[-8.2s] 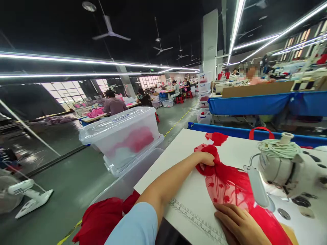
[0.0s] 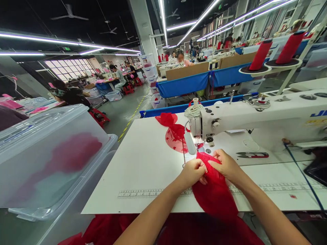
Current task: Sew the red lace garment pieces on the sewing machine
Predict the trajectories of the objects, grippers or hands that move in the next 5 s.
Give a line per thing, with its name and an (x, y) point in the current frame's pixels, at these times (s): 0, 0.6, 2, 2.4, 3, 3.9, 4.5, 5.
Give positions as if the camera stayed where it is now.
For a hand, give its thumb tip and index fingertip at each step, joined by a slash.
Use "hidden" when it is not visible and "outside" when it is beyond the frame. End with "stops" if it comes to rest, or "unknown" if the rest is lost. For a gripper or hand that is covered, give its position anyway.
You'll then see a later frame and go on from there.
red lace garment piece: (212, 185) (210, 189) (207, 174) (207, 174) (208, 175) stops
left hand: (205, 170)/(205, 171) (198, 169)/(201, 169) (192, 158)/(194, 161) unknown
right hand: (211, 159)/(213, 158) (204, 163)/(197, 163) (211, 160)/(200, 159) (211, 158)/(201, 158) (211, 157)/(205, 162) (209, 156)/(201, 156) (207, 156)/(200, 156) (205, 160)/(199, 155)

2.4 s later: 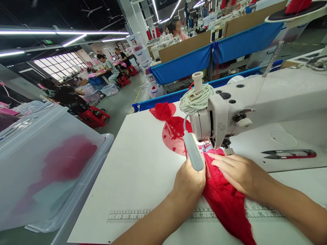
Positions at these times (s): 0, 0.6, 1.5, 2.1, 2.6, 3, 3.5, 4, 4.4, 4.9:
red lace garment piece: (222, 191) (224, 191) (224, 191) (224, 192) (224, 193) (225, 187) (225, 187) stops
right hand: (226, 166)/(211, 165) (225, 164)/(217, 169) (222, 162)/(210, 161) (220, 163)/(209, 161) (217, 168)/(207, 161) (230, 171)/(216, 173) (229, 172)/(218, 176) (228, 172)/(221, 177) (228, 171)/(219, 173) (225, 168)/(213, 168)

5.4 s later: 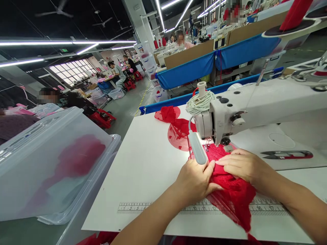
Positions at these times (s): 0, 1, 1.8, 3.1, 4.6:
red lace garment piece: (227, 180) (227, 179) (225, 177) (224, 174) (225, 172)
left hand: (229, 191)/(211, 165) (224, 191)/(212, 161) (224, 181)/(206, 173) (224, 188)/(211, 158) (212, 182)/(214, 189)
right hand: (227, 169)/(220, 174) (229, 163)/(225, 171) (227, 165)/(217, 170) (225, 162)/(215, 164) (249, 175)/(235, 180)

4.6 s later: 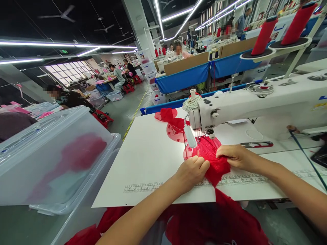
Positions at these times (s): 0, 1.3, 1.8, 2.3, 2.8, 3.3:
red lace garment piece: (211, 157) (209, 147) (211, 143) (212, 150) (210, 157) (209, 157)
left hand: (201, 164)/(203, 171) (193, 147)/(193, 151) unknown
right hand: (227, 158)/(217, 162) (216, 148)/(208, 142) (218, 135)/(214, 138) (217, 148)/(210, 147) (210, 149)/(211, 157) (213, 149)/(208, 154)

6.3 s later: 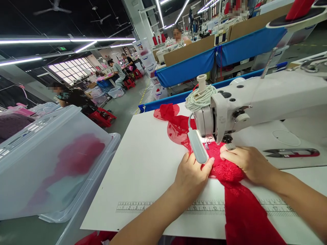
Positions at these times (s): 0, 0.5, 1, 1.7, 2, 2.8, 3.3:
red lace garment piece: (222, 166) (221, 165) (221, 158) (218, 157) (218, 155) (221, 162) (221, 163)
left hand: (202, 163)/(211, 158) (211, 169)/(210, 157) (200, 161)/(212, 160) (210, 164)/(205, 171) (217, 167)/(208, 169) (207, 166)/(210, 171) (232, 201)/(213, 171)
right hand: (229, 155)/(228, 164) (228, 160)/(222, 162) (223, 161)/(214, 155) (224, 160)/(219, 160) (227, 161)/(225, 167) (233, 157)/(220, 159) (239, 161)/(228, 168)

